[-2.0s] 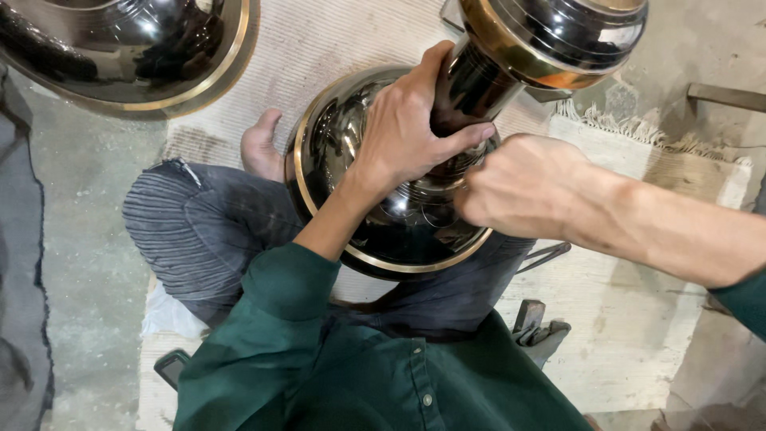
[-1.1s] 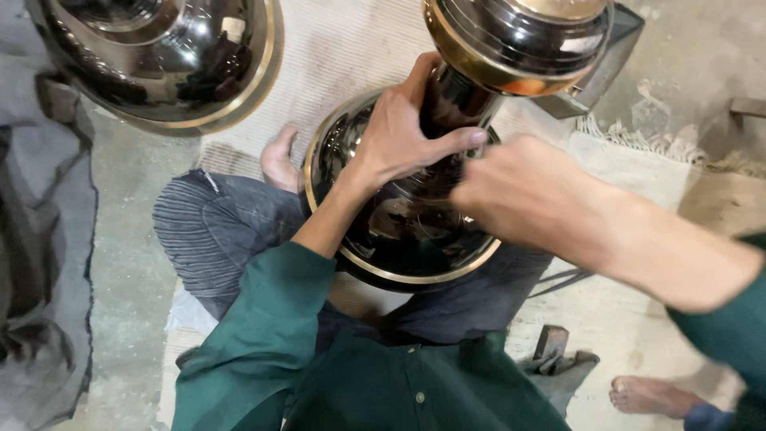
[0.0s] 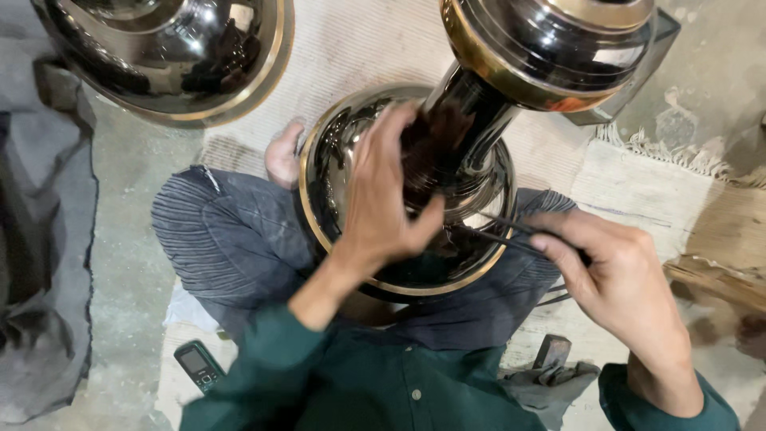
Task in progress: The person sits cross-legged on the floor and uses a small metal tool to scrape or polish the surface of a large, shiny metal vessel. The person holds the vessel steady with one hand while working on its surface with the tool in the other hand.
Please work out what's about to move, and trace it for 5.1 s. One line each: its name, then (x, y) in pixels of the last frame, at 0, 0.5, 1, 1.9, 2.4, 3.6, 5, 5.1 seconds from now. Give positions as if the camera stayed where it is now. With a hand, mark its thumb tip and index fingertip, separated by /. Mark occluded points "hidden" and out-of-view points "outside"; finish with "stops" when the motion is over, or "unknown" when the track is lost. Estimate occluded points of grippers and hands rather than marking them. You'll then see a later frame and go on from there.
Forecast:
black metal vase with brass bands: (445, 153) (441, 154) (443, 149) (440, 148) (441, 150) (430, 137) (441, 142) (439, 141)
small dark metal divider compass: (517, 236) (499, 235) (494, 231) (458, 223) hidden (452, 230) (461, 233) (458, 235)
left hand: (438, 196)/(400, 110) (456, 233)/(390, 161) (456, 231)/(390, 162) (450, 234)/(392, 163) (446, 237)/(387, 167) (410, 257)/(383, 170) (378, 236)/(361, 152) (378, 237)/(364, 154)
right hand: (534, 241)/(533, 221) (502, 252)/(502, 221) (503, 248)/(495, 218) (515, 257)/(477, 213) (480, 231)/(450, 207) (469, 261)/(444, 231) (459, 253)/(479, 230) (459, 261)/(473, 227)

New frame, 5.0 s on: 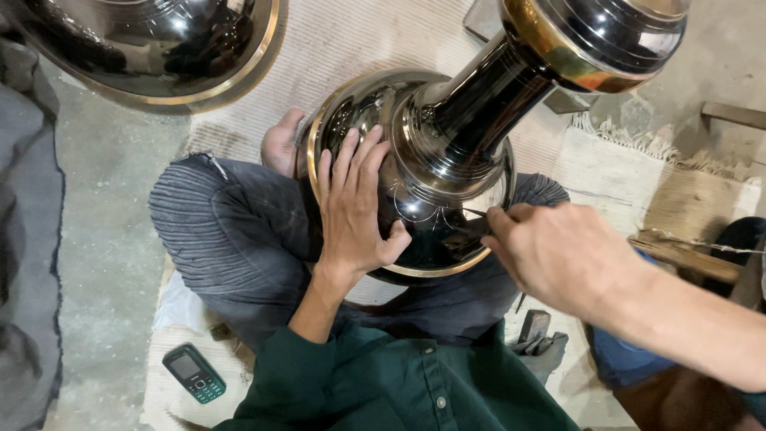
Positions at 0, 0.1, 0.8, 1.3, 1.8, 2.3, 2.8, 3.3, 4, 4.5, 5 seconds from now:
small dark metal divider compass: (482, 219) (480, 221) hidden hidden hidden (542, 273) (520, 246) (524, 222) (514, 216) (510, 214) (499, 209)
left hand: (396, 226)/(381, 141) (396, 227)/(382, 142) (400, 227)/(392, 141) (401, 224)/(393, 138) (414, 197)/(407, 109) (546, 84)/(528, 25) (538, 114)/(532, 17) (466, 226)/(417, 146) (463, 215)/(406, 149) stops
right hand: (484, 239)/(498, 216) (484, 246)/(491, 213) (514, 217)/(533, 213) (518, 199)/(525, 195) (532, 203)/(521, 206) (534, 289)/(525, 250) (536, 256)/(528, 245) (523, 238)/(530, 213) (517, 235)/(516, 206) (518, 233)/(515, 207) (515, 225)/(506, 202)

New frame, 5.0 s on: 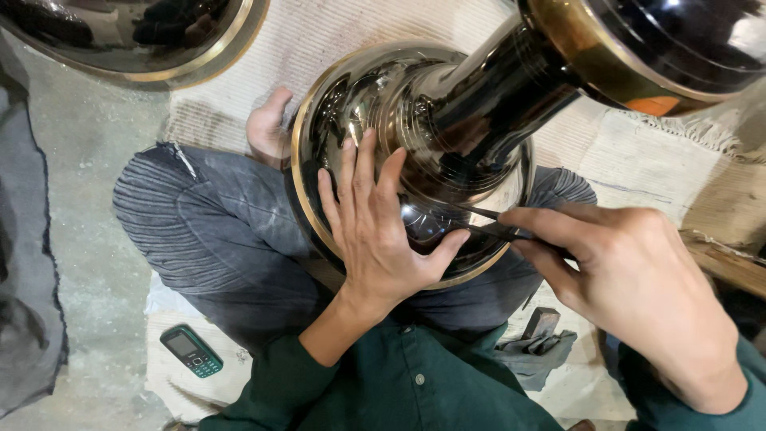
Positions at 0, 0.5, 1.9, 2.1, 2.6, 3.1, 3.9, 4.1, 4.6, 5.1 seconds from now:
small dark metal divider compass: (505, 229) (495, 231) (479, 229) (470, 247) (485, 238) (479, 238) hidden hidden hidden (526, 270)
left hand: (464, 229)/(394, 150) (459, 229)/(390, 150) (439, 252)/(372, 159) (423, 255)/(383, 162) (411, 249)/(386, 157) (407, 247)/(382, 156) (412, 244)/(385, 152) (415, 244)/(388, 150) (424, 244)/(386, 147) (411, 228)/(393, 130)
right hand: (522, 250)/(514, 221) (514, 250)/(501, 219) (494, 247)/(465, 221) (475, 267)/(463, 236) (508, 273)/(472, 225) (490, 256)/(505, 228) (512, 214)/(534, 199) (508, 217)/(528, 211) (492, 213)/(508, 210) (505, 293)/(526, 256)

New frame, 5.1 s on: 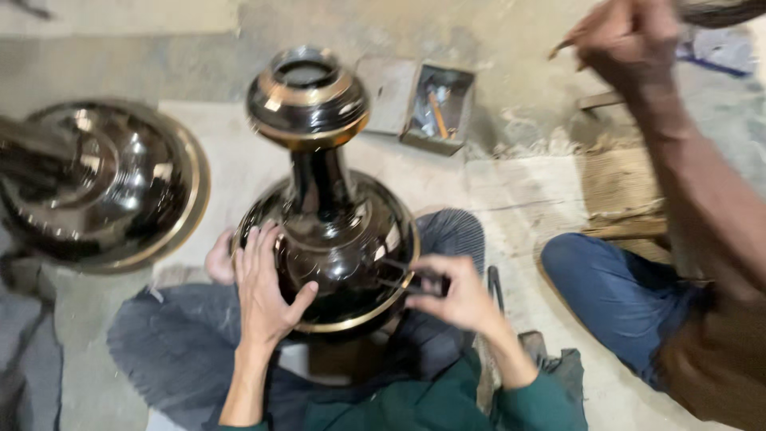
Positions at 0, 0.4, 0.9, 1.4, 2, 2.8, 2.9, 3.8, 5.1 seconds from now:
black metal vase with brass bands: (321, 213) (318, 197) (319, 203) (336, 214) (322, 214) (325, 223) (326, 221) (323, 214) (323, 208)
small dark metal divider compass: (414, 279) (431, 270) (425, 277) (434, 292) (413, 329) (645, 290) (670, 303) (402, 263) (372, 253)
left hand: (317, 281)/(274, 224) (337, 201)/(277, 154) (354, 160)/(301, 118) (361, 159)/(343, 134) (341, 200)/(291, 156) (330, 270)/(278, 231) (329, 268)/(279, 229) (359, 279)/(282, 238) (354, 266)/(284, 237)
right hand: (409, 302)/(409, 269) (415, 278)/(421, 255) (408, 277)/(419, 262) (410, 296)/(422, 286) (402, 336)/(397, 328) (665, 292)/(629, 266) (700, 288)/(663, 268) (401, 281)/(397, 249) (379, 266)/(368, 245)

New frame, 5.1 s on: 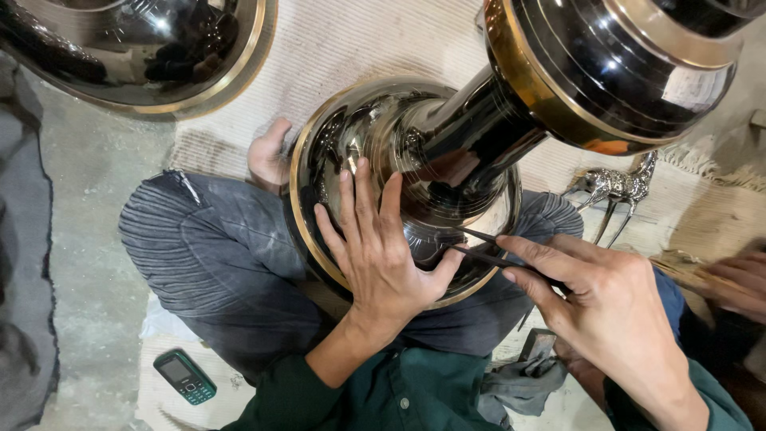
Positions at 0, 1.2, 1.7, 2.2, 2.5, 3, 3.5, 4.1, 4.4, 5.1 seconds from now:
small dark metal divider compass: (505, 255) (490, 250) (484, 249) hidden hidden hidden hidden hidden hidden (480, 253)
left hand: (458, 245)/(389, 174) (458, 242)/(386, 173) (458, 242)/(387, 174) (441, 265)/(388, 186) (438, 266)/(387, 190) (436, 279)/(372, 194) (433, 278)/(368, 194) (418, 275)/(367, 193) (400, 251)/(376, 169) (395, 248)/(378, 164)
right hand: (507, 275)/(504, 241) (507, 278)/(494, 240) (514, 280)/(494, 243) (532, 270)/(479, 225) (519, 261)/(466, 216) (497, 255)/(466, 226) (477, 260)/(470, 251) (487, 270)/(455, 230) (504, 283)/(463, 240) (511, 272)/(466, 233)

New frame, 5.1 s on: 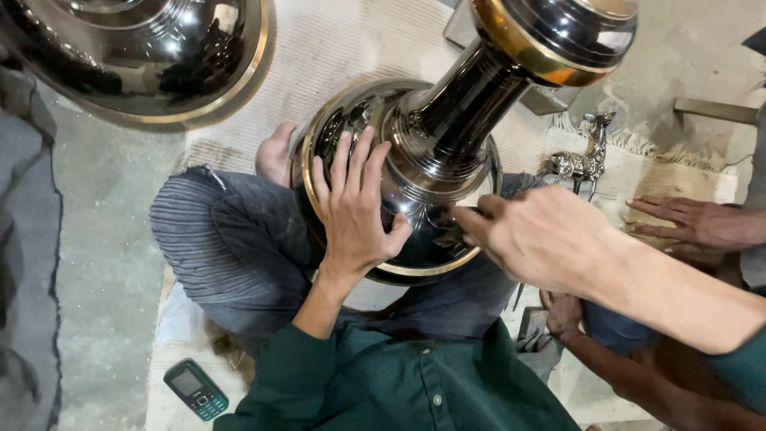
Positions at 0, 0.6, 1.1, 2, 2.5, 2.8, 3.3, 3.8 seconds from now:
small dark metal divider compass: (476, 214) hidden hidden (510, 244) (469, 286) (505, 278) (516, 209) (513, 205)
left hand: (402, 217)/(384, 140) (401, 216)/(383, 139) (407, 212)/(384, 138) (428, 196)/(392, 129) (416, 161)/(417, 95) (422, 180)/(386, 111) (468, 214)/(399, 140) (462, 210)/(395, 142)
right hand: (505, 225)/(462, 199) (510, 203)/(508, 209) (486, 193)/(488, 188) (496, 240)/(497, 244) (439, 283)/(451, 270) (496, 290)/(483, 273) (514, 227)/(517, 196) (513, 220)/(509, 191)

